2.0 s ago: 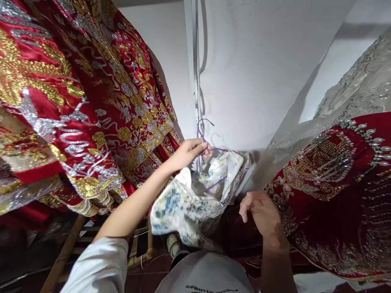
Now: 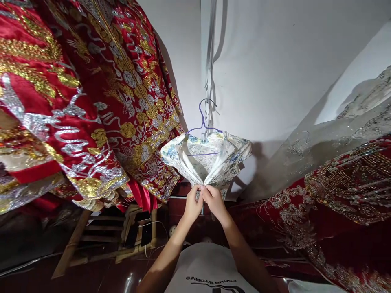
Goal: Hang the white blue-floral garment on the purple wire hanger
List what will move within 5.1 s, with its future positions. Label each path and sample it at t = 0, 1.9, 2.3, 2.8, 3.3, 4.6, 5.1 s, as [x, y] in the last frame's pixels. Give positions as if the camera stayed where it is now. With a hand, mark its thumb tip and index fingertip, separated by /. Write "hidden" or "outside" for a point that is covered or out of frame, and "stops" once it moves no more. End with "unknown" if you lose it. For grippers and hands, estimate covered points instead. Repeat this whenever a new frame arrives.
white blue-floral garment: [206, 163] [217, 188] [208, 199] [191, 195] [202, 170] [205, 174] [210, 175]
left hand: [203, 192]/[204, 193] [208, 178]/[210, 182] [201, 194]/[199, 201] [169, 190]/[164, 191] [176, 146]/[180, 147] [178, 132]/[183, 133] [176, 135]/[177, 131]

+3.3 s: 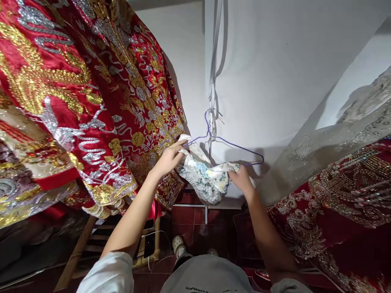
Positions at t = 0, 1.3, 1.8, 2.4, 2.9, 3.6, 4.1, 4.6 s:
white blue-floral garment: [206, 176] [210, 180] [215, 181] [216, 188] [198, 215] [207, 184] [199, 174] [205, 174]
purple wire hanger: [209, 136] [200, 132] [204, 135] [186, 144] [224, 163] [211, 136] stops
left hand: [182, 153]/[185, 154] [183, 140]/[188, 141] [182, 142]/[182, 139] [186, 143]/[189, 148] [229, 163]/[231, 167] [183, 177]/[185, 173] [192, 192]/[190, 187] [211, 202]/[210, 199]
right hand: [228, 170]/[223, 168] [239, 138]/[224, 151] unknown

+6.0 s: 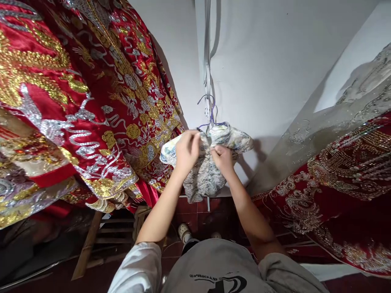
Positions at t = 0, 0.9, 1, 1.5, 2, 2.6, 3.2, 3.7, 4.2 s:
white blue-floral garment: [206, 161] [224, 196] [222, 201] [213, 194] [197, 188] [191, 176] [213, 169] [220, 167] [219, 162]
purple wire hanger: [211, 124] [211, 124] [211, 124] [211, 124] [211, 124] [211, 124] [209, 125] [212, 125] [223, 114]
left hand: [196, 134]/[198, 136] [230, 179]/[232, 180] [229, 177]/[230, 176] [209, 199]/[206, 200] [172, 183]/[167, 183] [167, 158]/[164, 161] [180, 134]/[186, 133] [181, 140]/[184, 139] [184, 128]/[186, 124]
right hand: [211, 149]/[216, 158] [230, 164]/[216, 175] [225, 173]/[213, 178] [218, 150]/[216, 144] [215, 158]/[216, 160] [209, 158]/[209, 161] [245, 149]/[250, 144] unknown

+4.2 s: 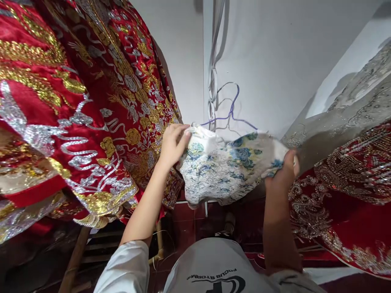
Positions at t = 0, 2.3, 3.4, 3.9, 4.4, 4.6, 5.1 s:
white blue-floral garment: [226, 167] [209, 162] [207, 165] [206, 164] [213, 164] [219, 166] [222, 189]
purple wire hanger: [231, 118] [210, 126] stops
left hand: [189, 132]/[190, 127] [208, 189]/[208, 188] [205, 143]/[205, 146] [206, 145]/[208, 147] unknown

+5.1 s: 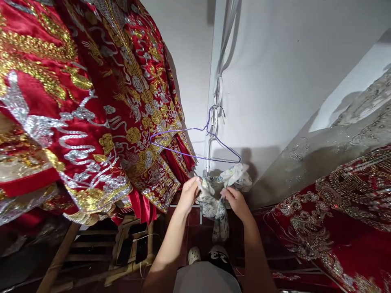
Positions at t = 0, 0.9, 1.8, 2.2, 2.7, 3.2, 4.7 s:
white blue-floral garment: [219, 197] [200, 208] [201, 182] [214, 177] [219, 178] [219, 171] [203, 184]
purple wire hanger: [205, 130] [205, 130] [209, 134] [209, 133] [208, 133] [197, 129] [216, 134]
left hand: [202, 179]/[201, 189] [187, 208]/[175, 215] [180, 145]/[188, 141] [183, 139]/[185, 140] [188, 142]/[191, 141] [181, 143]/[183, 141] unknown
right hand: [221, 191]/[221, 200] [225, 171]/[219, 166] [230, 173]/[228, 157] [250, 161]/[252, 163] [236, 156]/[231, 155] [263, 143]/[255, 144] [232, 138]/[233, 144]

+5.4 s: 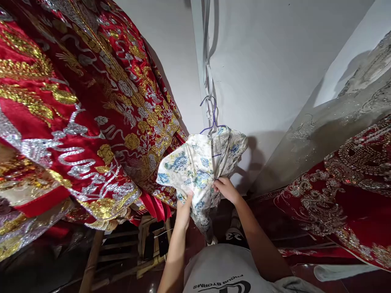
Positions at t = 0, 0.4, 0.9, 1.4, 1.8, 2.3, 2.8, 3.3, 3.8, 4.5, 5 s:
white blue-floral garment: [202, 171] [207, 164] [216, 159] [213, 162] [210, 159] [218, 166] [221, 195] [225, 182] [214, 180] [208, 178] [203, 183]
left hand: [190, 190]/[187, 185] [203, 193]/[198, 187] [217, 187]/[216, 192] [210, 171]/[207, 164] [197, 132]/[199, 135] [178, 169]/[180, 173] [222, 174]/[221, 177] [212, 195]/[215, 192] [178, 168]/[179, 171] [171, 161]/[169, 163] [176, 152]/[175, 156]
right hand: [212, 182]/[213, 188] [212, 187]/[214, 195] [220, 167]/[221, 177] [216, 140]/[214, 149] [216, 149]/[217, 158] [215, 175]/[220, 184] unknown

